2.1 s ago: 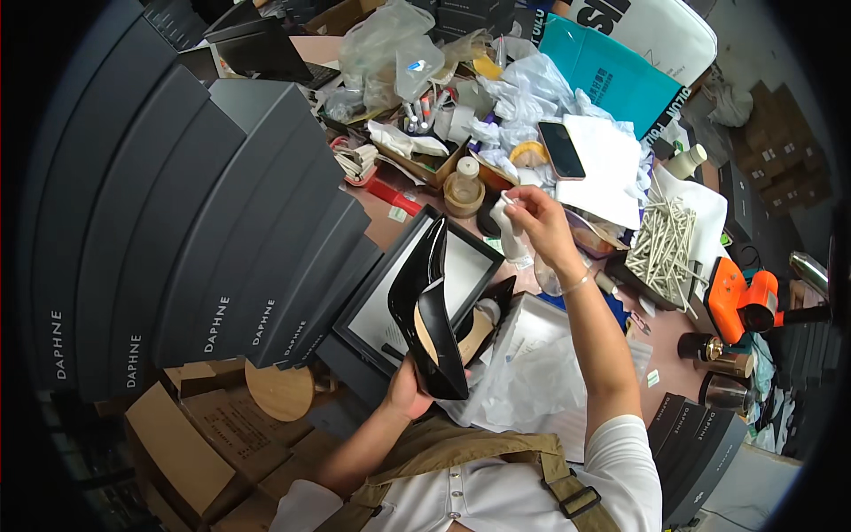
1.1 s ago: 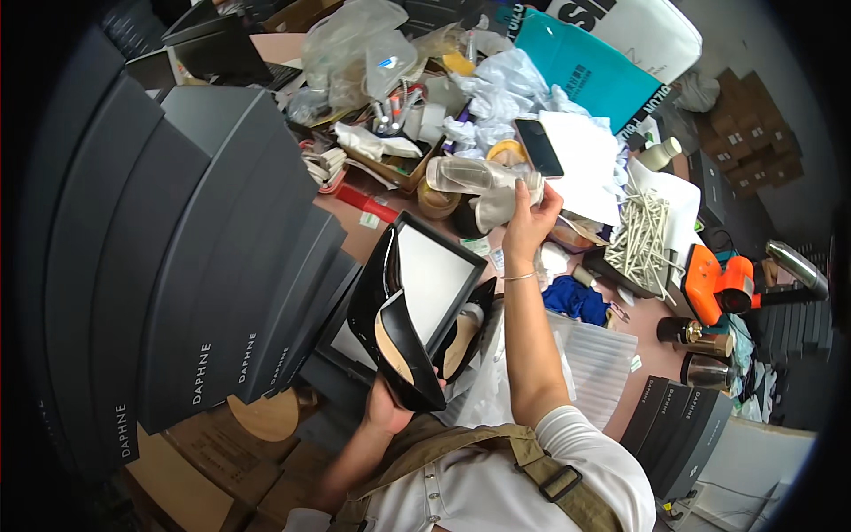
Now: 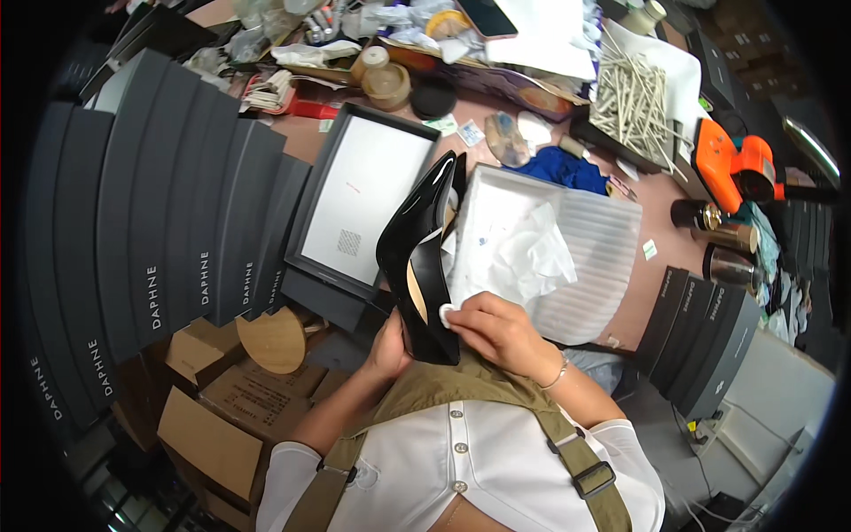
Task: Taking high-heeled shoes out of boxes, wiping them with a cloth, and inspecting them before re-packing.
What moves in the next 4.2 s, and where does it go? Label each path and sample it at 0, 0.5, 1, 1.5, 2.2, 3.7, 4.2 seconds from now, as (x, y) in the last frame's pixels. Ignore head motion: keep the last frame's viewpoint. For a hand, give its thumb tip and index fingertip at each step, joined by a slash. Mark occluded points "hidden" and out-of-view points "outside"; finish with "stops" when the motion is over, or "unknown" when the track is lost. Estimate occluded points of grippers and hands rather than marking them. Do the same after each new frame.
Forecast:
black patent high-heeled shoe: (418, 263) (439, 265) (442, 267) (437, 268) (433, 268) (433, 264) (428, 263)
white wiping cloth: (449, 315) (456, 316) (457, 321) (453, 298) (450, 306) hidden (448, 312)
left hand: (396, 298)/(429, 292) (417, 306)/(446, 308) (416, 306)/(444, 309) (417, 305)/(446, 309) (412, 307)/(441, 309) (410, 306)/(439, 306) (402, 305)/(433, 302)

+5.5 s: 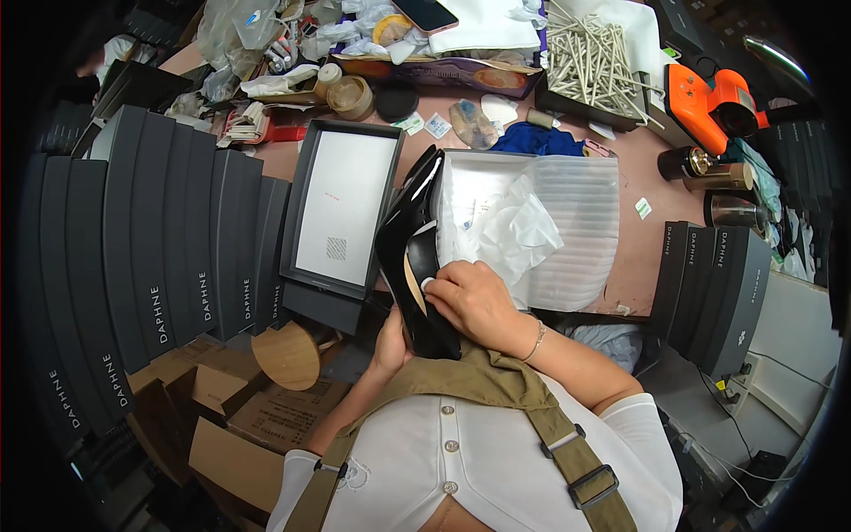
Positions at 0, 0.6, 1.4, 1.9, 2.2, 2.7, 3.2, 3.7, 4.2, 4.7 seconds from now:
black patent high-heeled shoe: (411, 255) (422, 264) (417, 259) (415, 256) (419, 261) (412, 263) (413, 263) (407, 259) (374, 237) (313, 230)
white wiping cloth: (428, 285) (432, 289) (438, 296) (455, 283) (465, 275) (425, 275) (449, 265) (474, 255) (474, 243) (543, 124)
left hand: (394, 298)/(423, 291) (403, 303)/(431, 301) (398, 300)/(428, 297) (400, 298)/(428, 292) (397, 300)/(427, 294) (399, 297)/(427, 292) (397, 300)/(425, 294) (392, 299)/(419, 287) (347, 264)/(391, 256) (304, 279)/(337, 262)
right hand: (438, 303)/(434, 290) (444, 319)/(440, 310) (451, 301)/(450, 293) (439, 294)/(437, 287) (460, 274)/(460, 265) (433, 290)/(431, 283) (434, 292)/(434, 286) (473, 254)/(474, 247) (488, 233)/(490, 225) (547, 106)/(547, 98)

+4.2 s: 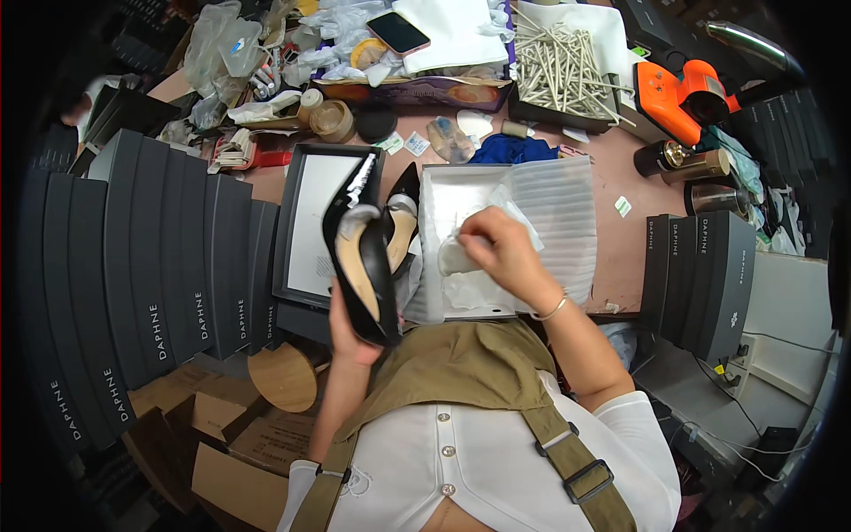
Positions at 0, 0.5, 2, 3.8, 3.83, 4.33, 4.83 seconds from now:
black patent high-heeled shoe: (359, 253) (301, 250) stops
black patent high-heeled shoe: (400, 219) (400, 219) (456, 228) (368, 382) (374, 388) (373, 432) (368, 388)
white wiping cloth: (456, 253) (515, 133) (522, 127) stops
left hand: (335, 281)/(377, 271) (295, 299)/(326, 281) (408, 281)/(421, 250) (355, 361)/(371, 347) (358, 371)/(373, 357) (341, 399)/(361, 392) (381, 357)/(400, 347)
right hand: (467, 240)/(468, 233) (516, 116)/(516, 107) (455, 276)/(459, 236) (428, 389)/(410, 381) (414, 394)/(398, 387) (385, 427)/(377, 423) (421, 392)/(405, 381)

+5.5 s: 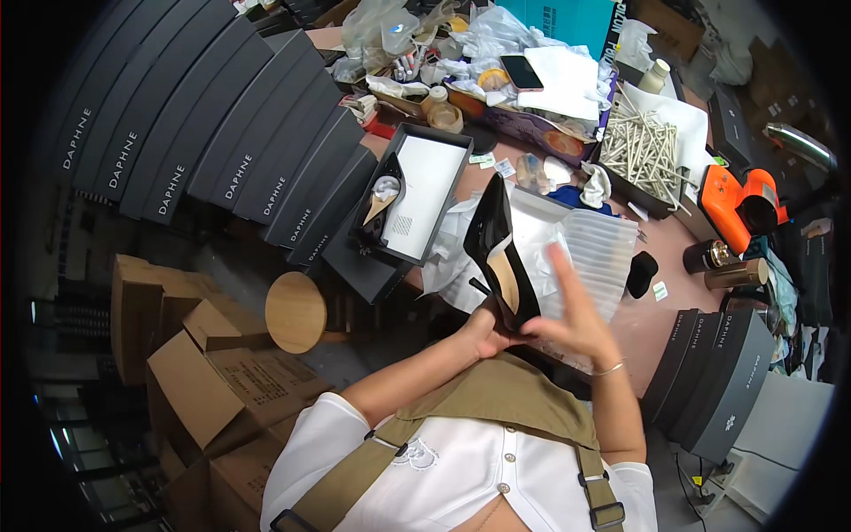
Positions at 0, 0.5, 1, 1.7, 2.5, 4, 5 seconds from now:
black patent high-heeled shoe: (382, 198) (378, 202) (431, 242) (476, 283) (475, 277) (470, 251) (510, 371)
black patent high-heeled shoe: (500, 255) (516, 248) (483, 266) (535, 320) (538, 317) (628, 338) (628, 338)
left hand: (503, 283)/(528, 291) (364, 210)/(367, 209) (411, 262)/(416, 235) (443, 286)/(477, 293) (441, 284)/(472, 299) (444, 255)/(477, 265) (527, 331)/(534, 333)
right hand: (534, 310)/(557, 246) (533, 280)/(509, 255) (478, 302)/(504, 273) (529, 343)/(518, 321) (535, 343)/(520, 324) (536, 311)/(529, 307) (524, 408)/(543, 379)

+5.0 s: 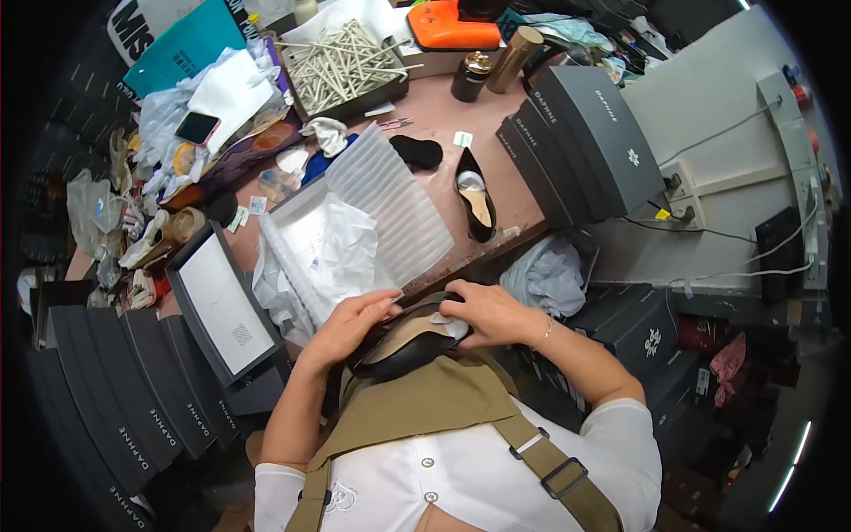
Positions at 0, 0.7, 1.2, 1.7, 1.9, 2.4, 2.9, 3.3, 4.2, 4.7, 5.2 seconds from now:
black patent high-heeled shoe: (412, 342) (525, 228) (453, 219) (322, 308) (326, 306) (317, 302) (320, 312) (288, 288) (302, 293) (299, 294) (321, 292)
black polishing pad: (418, 152) (418, 152) (418, 152) (418, 152) (421, 148) (337, 307) (322, 316) (294, 215) (315, 218) (419, 173) (425, 153)
left hand: (386, 304)/(397, 294) (342, 328)/(350, 316) (380, 278)/(382, 259) (283, 297)/(318, 284) (285, 292)/(318, 275) (285, 288)/(311, 270) (290, 301)/(310, 284) (286, 289)/(273, 264) (311, 306)/(281, 276) (314, 319)/(273, 288) (331, 326)/(297, 293)
right hand: (463, 343)/(447, 311) (499, 264)/(515, 257) (461, 293)/(435, 275) (431, 177)/(433, 166) (424, 160)/(425, 137) (358, 302)/(344, 280) (311, 312)/(318, 304) (287, 228)/(284, 215) (311, 245)/(302, 238) (419, 159)/(420, 152) (414, 138)/(411, 124)

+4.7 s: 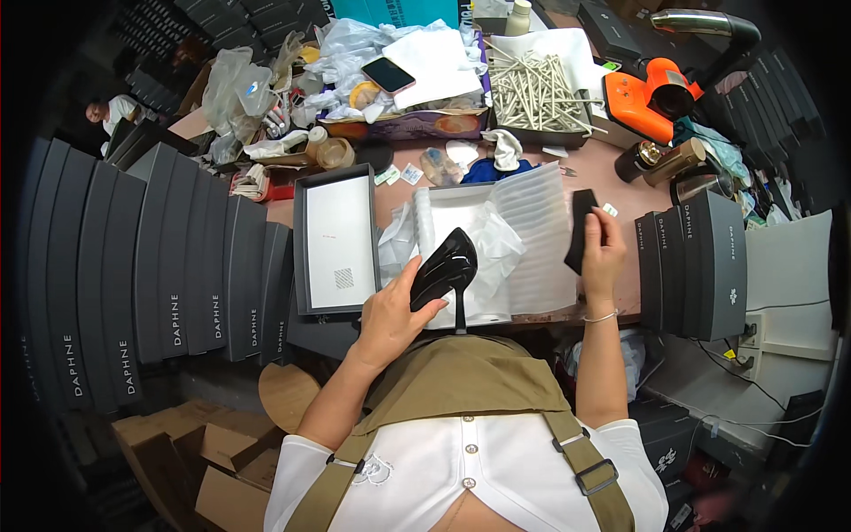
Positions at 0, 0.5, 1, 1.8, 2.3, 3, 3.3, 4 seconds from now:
black patent high-heeled shoe: (439, 275) (459, 284) (443, 263) (584, 272) (563, 288) (511, 384) (524, 392) (513, 379)
black polishing pad: (581, 229) (576, 209) stops
white shoe dust bag: (492, 253) (492, 253) (492, 253) (482, 258) (484, 266) (489, 344) (493, 358) (492, 369)
left hand: (441, 304)/(417, 258) (451, 317)/(439, 274) (371, 260)/(362, 240) (470, 221)/(476, 220) (454, 252)/(453, 242) (440, 363)/(462, 344) (470, 386)/(497, 367) (493, 441)/(519, 445)
right hand: (588, 218)/(589, 211) (587, 197)/(585, 182) (492, 307)/(483, 262) (616, 315)/(583, 300) (605, 310)/(570, 307) (556, 394)/(522, 394) (563, 395)/(530, 397) (525, 402)/(513, 366)

